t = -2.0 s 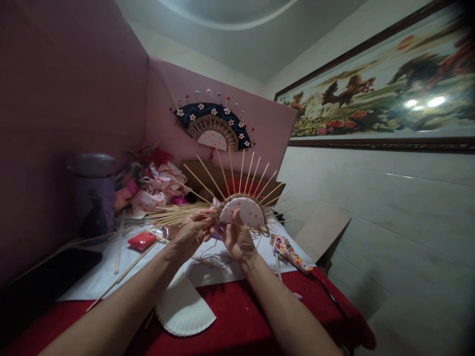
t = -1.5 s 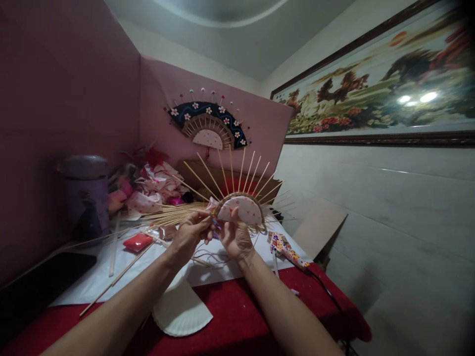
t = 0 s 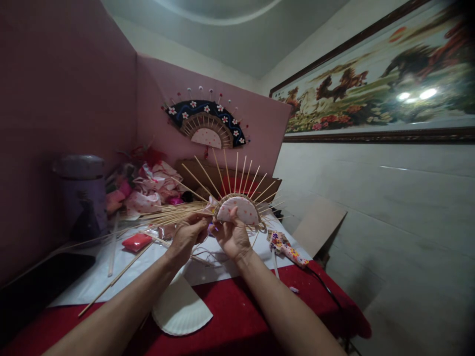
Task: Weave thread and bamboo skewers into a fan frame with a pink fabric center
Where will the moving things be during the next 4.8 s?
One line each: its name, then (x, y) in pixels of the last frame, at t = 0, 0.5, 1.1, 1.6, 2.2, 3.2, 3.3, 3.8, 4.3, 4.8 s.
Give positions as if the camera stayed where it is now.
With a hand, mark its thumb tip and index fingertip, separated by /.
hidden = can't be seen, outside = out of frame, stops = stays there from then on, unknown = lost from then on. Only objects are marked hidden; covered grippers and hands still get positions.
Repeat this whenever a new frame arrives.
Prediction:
bamboo skewer fan frame with pink fabric center: (236, 202) (235, 201) (231, 201) (230, 201) (239, 199) (229, 200) (229, 201) (225, 203) stops
thin tan thread: (200, 249) (200, 248) (194, 244) (188, 237) (191, 203) (210, 253) (209, 253) (200, 255) stops
left hand: (215, 217)/(213, 220) (214, 219)/(214, 219) (193, 211)/(198, 209) (186, 205)/(184, 206) (175, 198)/(164, 206) (208, 232)/(204, 238) (209, 233)/(205, 239) (213, 219)/(215, 225) (208, 219)/(207, 221) (207, 219)/(203, 218)
right hand: (231, 205)/(224, 205) (233, 204)/(223, 209) (227, 206)/(216, 210) (227, 205)/(216, 213) (232, 205)/(227, 208) (229, 205)/(215, 210) (229, 205)/(217, 210) (228, 206)/(210, 216) (226, 206)/(215, 219) (226, 206)/(217, 217)

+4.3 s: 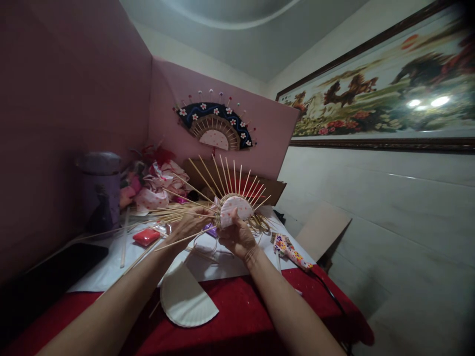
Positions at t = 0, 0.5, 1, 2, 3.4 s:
thin tan thread: (207, 253) (206, 251) (206, 249) (209, 247) (190, 221)
left hand: (216, 217)/(215, 219) (215, 217)/(211, 216) (221, 221)/(216, 224) (217, 221)/(211, 228) (188, 198)/(175, 206)
right hand: (234, 206)/(223, 218) (233, 206)/(224, 216) (233, 208)/(225, 216) (228, 213)/(226, 215) (240, 214)/(239, 216)

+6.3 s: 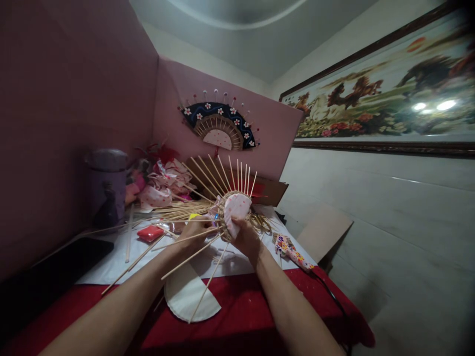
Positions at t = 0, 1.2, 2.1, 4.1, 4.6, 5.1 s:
bamboo skewer fan frame with pink fabric center: (232, 210) (223, 215) (235, 206) (210, 215) (217, 217) (212, 219)
thin tan thread: hidden (207, 249) (216, 248) hidden (233, 219) (229, 229)
right hand: (231, 217)/(224, 215) (224, 224)/(217, 225) (229, 214)/(230, 212) unknown

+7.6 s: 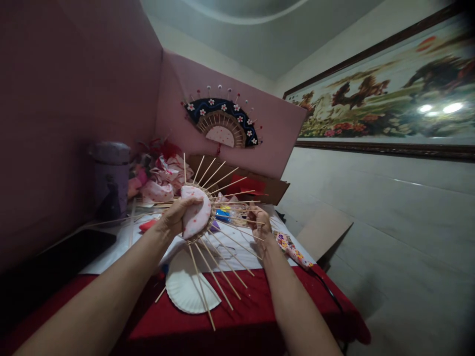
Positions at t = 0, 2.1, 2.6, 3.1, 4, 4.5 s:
left hand: (202, 202)/(202, 200) (201, 194)/(203, 191) (197, 191)/(199, 189) (198, 189)/(205, 191) (195, 189)/(200, 188) (199, 197)/(200, 193)
right hand: (248, 201)/(252, 213) (220, 227)/(230, 235) unknown

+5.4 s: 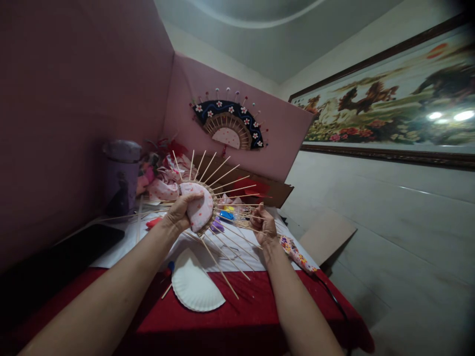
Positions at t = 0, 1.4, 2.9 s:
bamboo skewer fan frame with pink fabric center: (202, 205) (199, 205) (192, 200)
left hand: (204, 196)/(205, 193) (202, 198)/(203, 195) (195, 194)/(195, 191)
right hand: (259, 202)/(258, 213) (253, 208)/(252, 214) (246, 217)/(250, 221)

